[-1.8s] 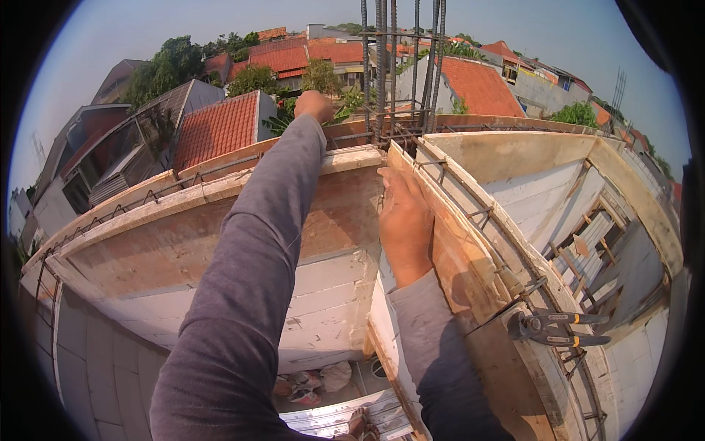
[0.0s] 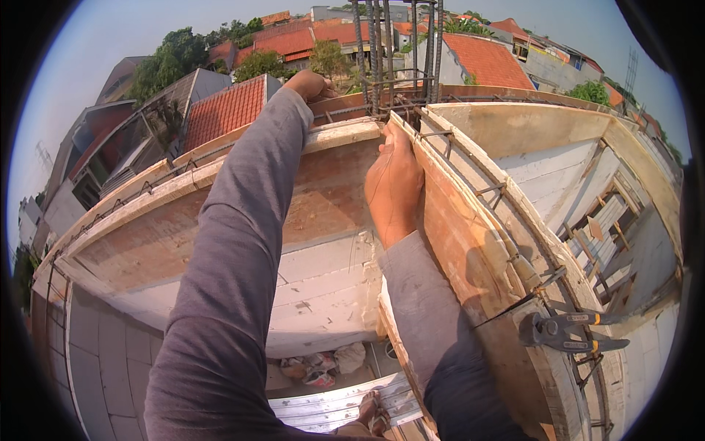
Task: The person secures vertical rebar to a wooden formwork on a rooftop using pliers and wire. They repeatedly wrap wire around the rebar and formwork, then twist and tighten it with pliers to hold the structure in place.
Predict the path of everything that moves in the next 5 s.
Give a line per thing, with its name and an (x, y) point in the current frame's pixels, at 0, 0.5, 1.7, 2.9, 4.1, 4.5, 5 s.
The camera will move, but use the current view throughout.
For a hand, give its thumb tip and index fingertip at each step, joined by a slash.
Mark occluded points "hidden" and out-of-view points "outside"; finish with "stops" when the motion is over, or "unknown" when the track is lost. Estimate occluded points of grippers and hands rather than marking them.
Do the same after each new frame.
thin dark tie wire: (386, 165) (388, 166) (377, 92) (396, 171) (381, 129) stops
left hand: (329, 79)/(332, 86) (337, 80)/(336, 86) (356, 86)/(357, 83) (322, 76)/(324, 87) (369, 120)/(368, 116) (357, 143)/(366, 114) (357, 144)/(355, 108)
right hand: (391, 140)/(392, 124) (395, 133)/(394, 114) (393, 109)/(395, 91) (380, 132)/(381, 113) (389, 147)/(389, 128) (386, 138)/(392, 129) (386, 134)/(392, 124)

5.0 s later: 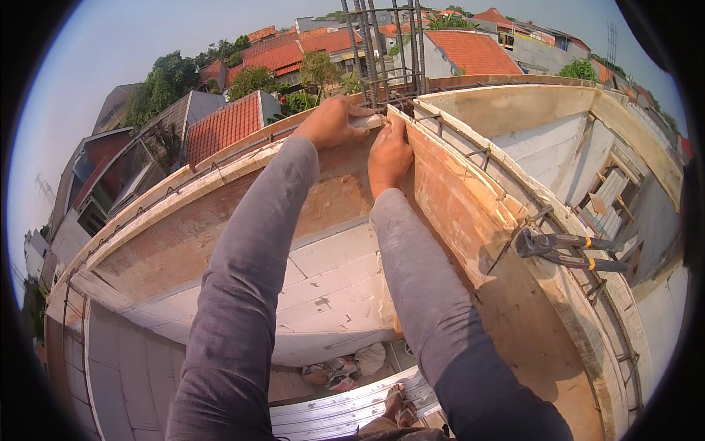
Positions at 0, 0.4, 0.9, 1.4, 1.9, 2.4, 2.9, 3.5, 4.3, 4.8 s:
left hand: (363, 136)/(357, 105) (362, 133)/(366, 108) (369, 116)/(367, 107) (371, 112)/(357, 107) (366, 112)/(360, 108) (362, 113)/(363, 109) (364, 116)/(366, 111) (362, 116)/(368, 111) (359, 133)/(366, 110) (360, 125)/(365, 108)
right hand: (386, 125)/(390, 115) (379, 129)/(384, 122) (378, 127)/(377, 124) (375, 126)/(369, 127) (373, 130)/(373, 128) (372, 127)/(373, 124) (370, 130)/(374, 125) (375, 130)/(379, 125) (378, 139)/(378, 132) (372, 132)/(371, 135)

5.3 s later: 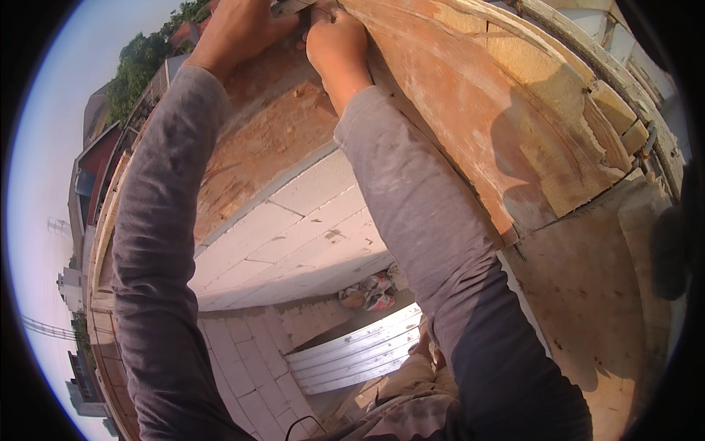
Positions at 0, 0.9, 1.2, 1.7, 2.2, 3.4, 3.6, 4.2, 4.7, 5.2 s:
thin dark tie wire: (325, 13) (325, 9) (329, 18) (312, 12) (311, 14) (288, 54) (298, 49) (314, 11) (318, 58) (344, 18)
left hand: (299, 7)/outside (299, 21)/outside (312, 17)/outside (301, 21)/(293, 1) (298, 27)/(295, 2) outside (254, 3)/outside (279, 13)/(271, 9) (297, 30)/(287, 1) outside
right hand: (314, 10)/(308, 24) (319, 3)/(320, 12) (321, 17)/(316, 23) (313, 22)/(313, 12) (308, 21)/(310, 11) (290, 65)/(289, 59) (295, 59)/(298, 59) (304, 25)/(307, 21) (321, 75)/(315, 63) (340, 32)/(340, 30)

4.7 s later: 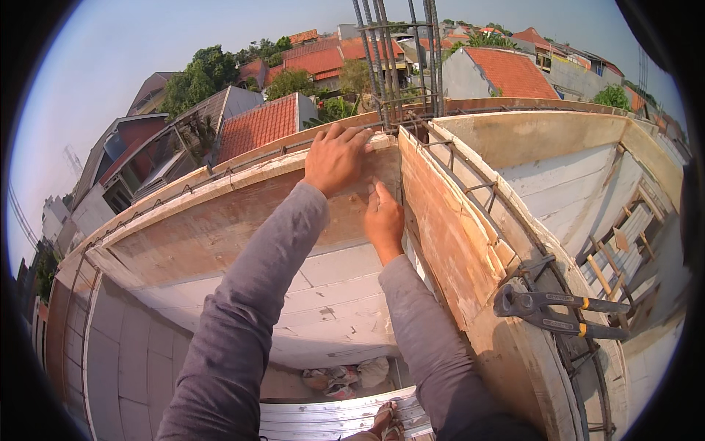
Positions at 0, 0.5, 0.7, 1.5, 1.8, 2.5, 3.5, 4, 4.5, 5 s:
thin dark tie wire: (374, 176) (401, 160) (391, 161) (381, 150) (374, 152) (389, 143) (380, 130) (431, 147) (406, 138) (383, 130)
left hand: (370, 154)/(370, 129) (399, 136)/(399, 131) (389, 160)/(394, 143) (368, 162)/(377, 148) (363, 158)/(368, 149) (387, 130)/(383, 132) (379, 94)/(379, 103) (422, 139)/(427, 141) (361, 141)/(366, 127) (369, 153)/(376, 136)
right hand: (373, 189)/(371, 178) (396, 173)/(396, 167) (394, 178)/(390, 174) (377, 141)/(373, 149) (378, 147)/(373, 152) (387, 157)/(388, 156) (378, 166)/(381, 158) (364, 154)/(371, 150) (373, 127)/(381, 121) (393, 131)/(397, 130)

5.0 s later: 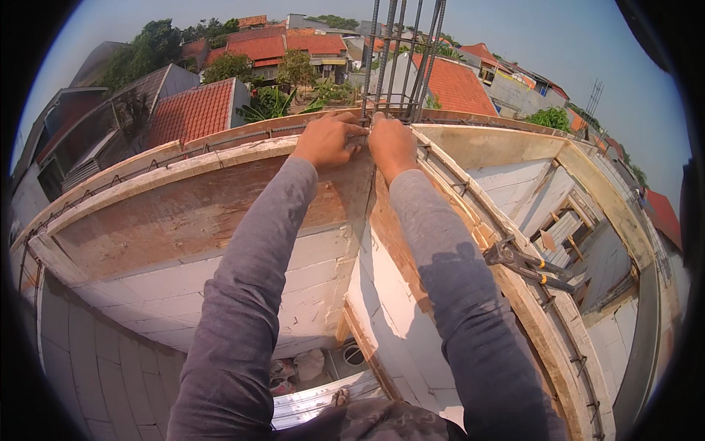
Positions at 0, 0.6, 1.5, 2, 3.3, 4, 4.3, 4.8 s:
thin dark tie wire: (369, 128) (374, 139) (374, 143) (374, 143) hidden hidden hidden hidden
left hand: (355, 147)/(361, 132) (339, 121)/(347, 102) (359, 142)/(349, 124) (347, 145)/(347, 123) (469, 178)/(458, 167) (471, 157)/(452, 157) (433, 126)/(430, 124) (550, 437)/(566, 436)
right hand: (379, 130)/(381, 130) (377, 143)/(377, 147) (351, 215)/(358, 210) (396, 402)/(397, 403) (412, 425)/(411, 425) outside (410, 437)/(410, 436) outside

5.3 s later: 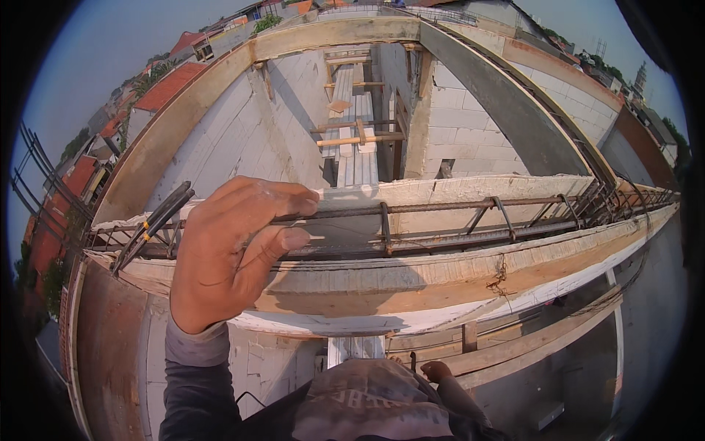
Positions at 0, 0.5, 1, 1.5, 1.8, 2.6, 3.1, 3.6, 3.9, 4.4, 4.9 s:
thin rusty tie wire: (331, 226) (370, 282) (357, 244) (457, 184) (472, 184) (484, 184) (393, 117) (219, 106) (113, 124) (82, 216) (136, 202)
left hand: (308, 239)/(313, 208) (337, 221)/(319, 215) (411, 150)/(414, 132) (361, 300)/(386, 265) (353, 270)/(363, 252) (406, 265)/(410, 246) (286, 33)/(296, 25) (111, 55)/(116, 45) (75, 173)/(86, 148) (66, 282)/(49, 269) (119, 313)/(110, 303)
right hand: (421, 370)/(421, 370) (474, 398)/(462, 383) (431, 220)/(442, 218) (479, 101)/(471, 121) (488, 95)/(468, 105) (472, 85)/(467, 80) (470, 109)/(477, 58) (329, 84)/outside (81, 187)/(45, 150) (90, 200)/(86, 204) (122, 202)/(125, 198)

